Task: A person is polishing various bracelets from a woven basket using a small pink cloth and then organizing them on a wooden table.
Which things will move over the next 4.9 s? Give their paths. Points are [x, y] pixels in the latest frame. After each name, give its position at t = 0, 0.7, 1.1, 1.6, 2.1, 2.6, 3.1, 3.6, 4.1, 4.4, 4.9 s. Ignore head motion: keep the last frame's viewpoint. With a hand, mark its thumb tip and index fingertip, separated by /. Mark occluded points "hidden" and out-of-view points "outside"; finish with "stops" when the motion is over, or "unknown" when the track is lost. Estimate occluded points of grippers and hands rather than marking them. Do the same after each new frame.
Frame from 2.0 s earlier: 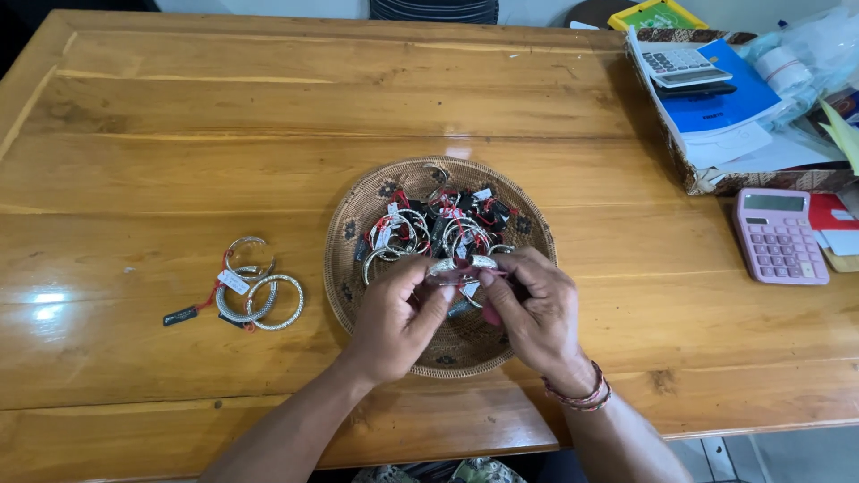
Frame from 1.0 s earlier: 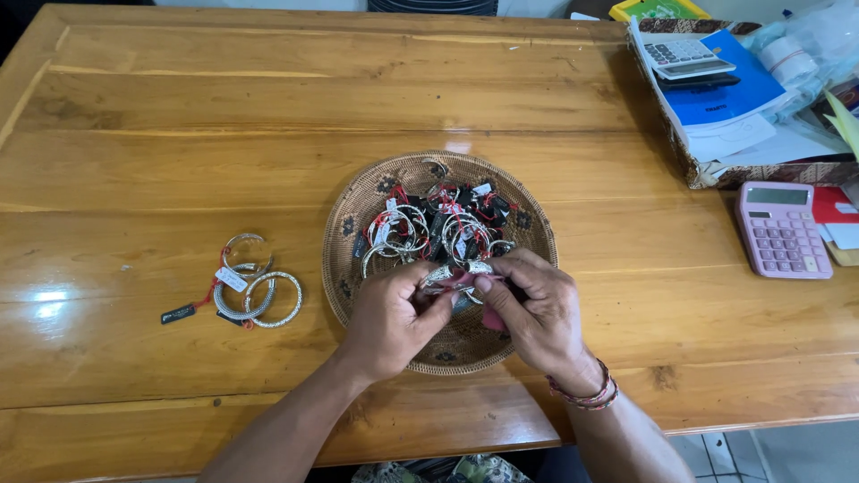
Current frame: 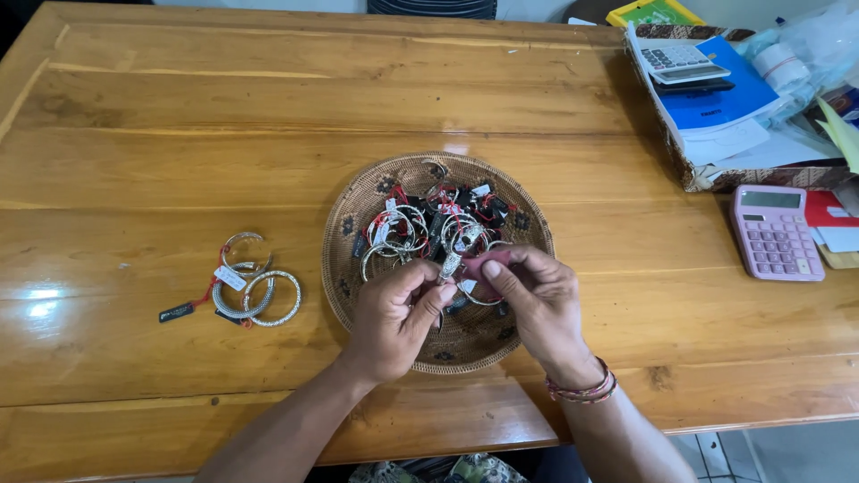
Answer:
small pink polishing cloth: [486, 267] [466, 259] [472, 272] [468, 262] [478, 293] [490, 288] [487, 295] [491, 287] [479, 284] [491, 290] [500, 263]
silver open cuff bracelet with thick ends: [450, 274] [476, 280] [469, 274] [473, 241] [465, 250] [474, 266] [478, 273] [482, 291] [470, 288] [478, 290] [478, 291]
left hand: [445, 286]/[451, 292] [472, 320]/[459, 324] [454, 295]/[448, 314] [463, 238]/[466, 271] [446, 248]/[453, 277] [448, 262]/[461, 289] [455, 263]/[459, 292] [480, 276]/[481, 306] [450, 257]/[459, 291] [483, 272]/[482, 301] [462, 271]/[468, 302]
right hand: [480, 263]/[476, 260] [468, 265]/[451, 257] [485, 265]/[481, 271] [478, 248]/[497, 263] [475, 260]/[480, 254] [494, 254]/[482, 297] [496, 248]/[480, 300] [503, 262]/[490, 299] [492, 266]/[470, 245] [498, 252]/[486, 300] [520, 235]/[495, 273]

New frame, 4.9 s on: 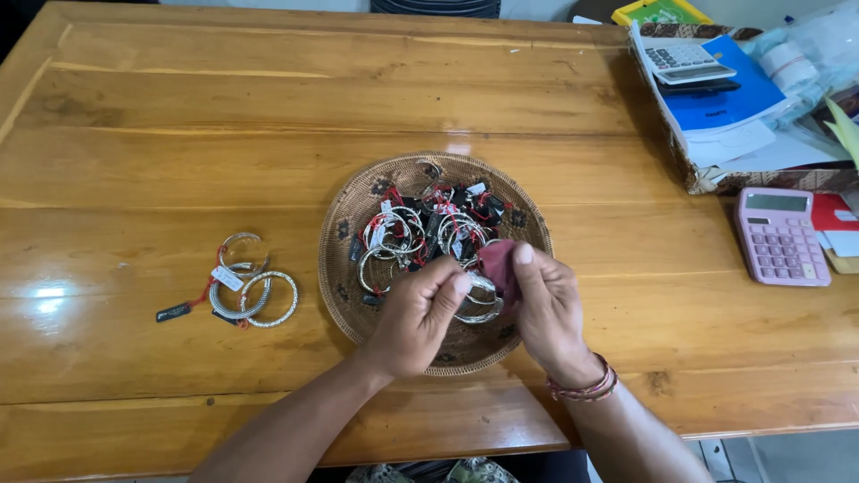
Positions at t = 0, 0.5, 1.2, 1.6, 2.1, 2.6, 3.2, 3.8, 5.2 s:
small pink polishing cloth: [499, 268] [464, 268] [482, 288] [455, 276] [476, 295] [460, 290] [504, 284] [473, 315] [487, 284]
silver open cuff bracelet with thick ends: [476, 297] [460, 287] [472, 287] [437, 258] [471, 279] [454, 271] [477, 311] [445, 282] [460, 286]
left hand: [460, 275]/[466, 307] [440, 255]/[452, 287] [462, 279]/[462, 308] [404, 241]/[425, 270] [453, 278]/[465, 308] [429, 265]/[450, 292] [467, 316]/[455, 330] [421, 264]/[433, 292] [440, 269]/[457, 297]
right hand: [520, 240]/[494, 278] [487, 280]/[473, 262] [515, 264]/[479, 263] [482, 281]/[471, 274] [488, 272]/[477, 287] [480, 287]/[477, 271] [523, 290]/[481, 264] [487, 308]/[463, 324] [498, 273]/[486, 318]

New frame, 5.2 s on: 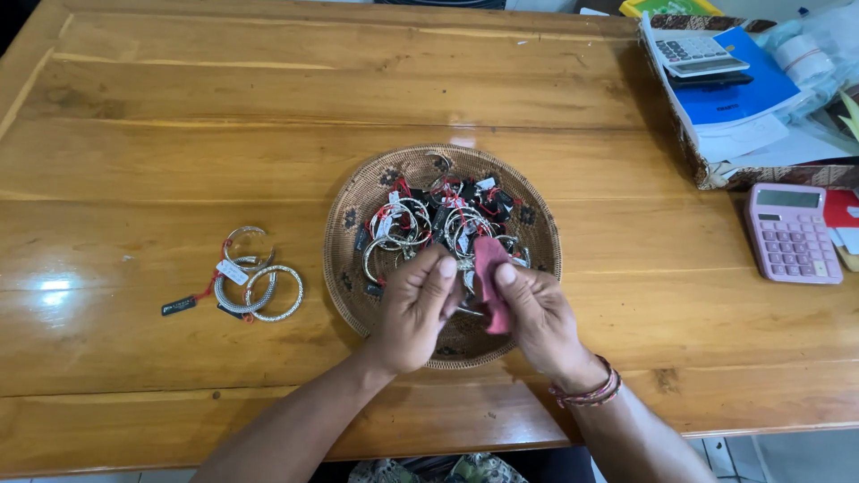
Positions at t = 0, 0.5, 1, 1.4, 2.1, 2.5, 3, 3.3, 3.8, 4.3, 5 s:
small pink polishing cloth: [493, 279] [479, 271] [484, 270] [522, 301] [494, 287] [488, 294] [529, 251] [515, 235] [554, 215] [571, 208] [504, 272]
silver open cuff bracelet with thick ends: [466, 282] [470, 274] [474, 279] [495, 304] [232, 245] [280, 232] [265, 239] stops
ornate silver bracelet with red string: hidden hidden hidden hidden hidden hidden hidden hidden hidden [432, 267] [460, 274]
left hand: [446, 264]/[463, 293] [445, 265]/[459, 292] [457, 272]/[468, 305] [484, 298]/[478, 324] [198, 217]/[218, 246] [266, 208]/[271, 230] [245, 232]/[232, 252] [254, 238]/[219, 225] [406, 273]/[404, 265] [422, 275]/[422, 277] [438, 279]/[447, 286]
right hand: [504, 269]/[491, 314] [486, 274]/[485, 280] [485, 275]/[493, 272] [513, 281]/[516, 313] [502, 276]/[487, 293] [493, 280]/[493, 303] [527, 238]/[526, 253] [507, 224]/[508, 243] [540, 202]/[526, 223] [574, 193]/[558, 221] [514, 265]/[483, 260]

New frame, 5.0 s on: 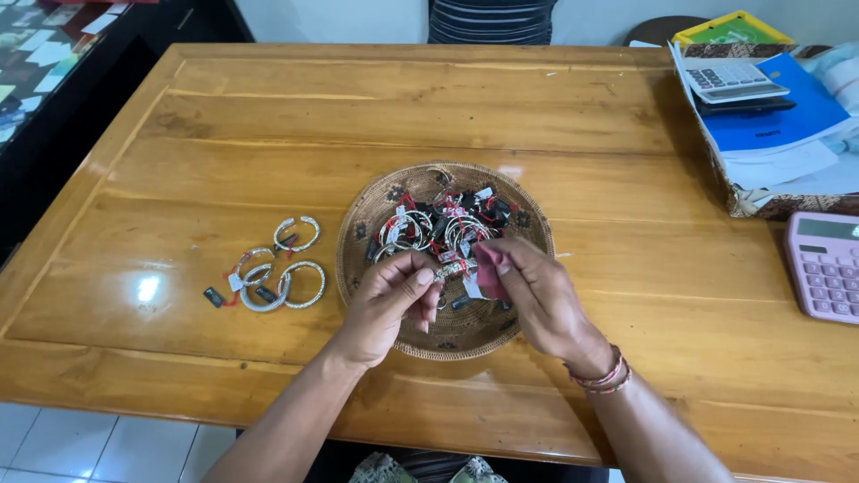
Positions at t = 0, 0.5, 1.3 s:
small pink polishing cloth: [489, 270] [492, 282] [482, 291]
ornate silver bracelet with red string: [451, 271] [469, 281] [458, 292]
left hand: [430, 273]/[439, 281] [442, 268]/[460, 262] [460, 301]/[452, 272]
right hand: [497, 264]/[470, 258] [481, 278]/[472, 268] [477, 287]/[468, 281]

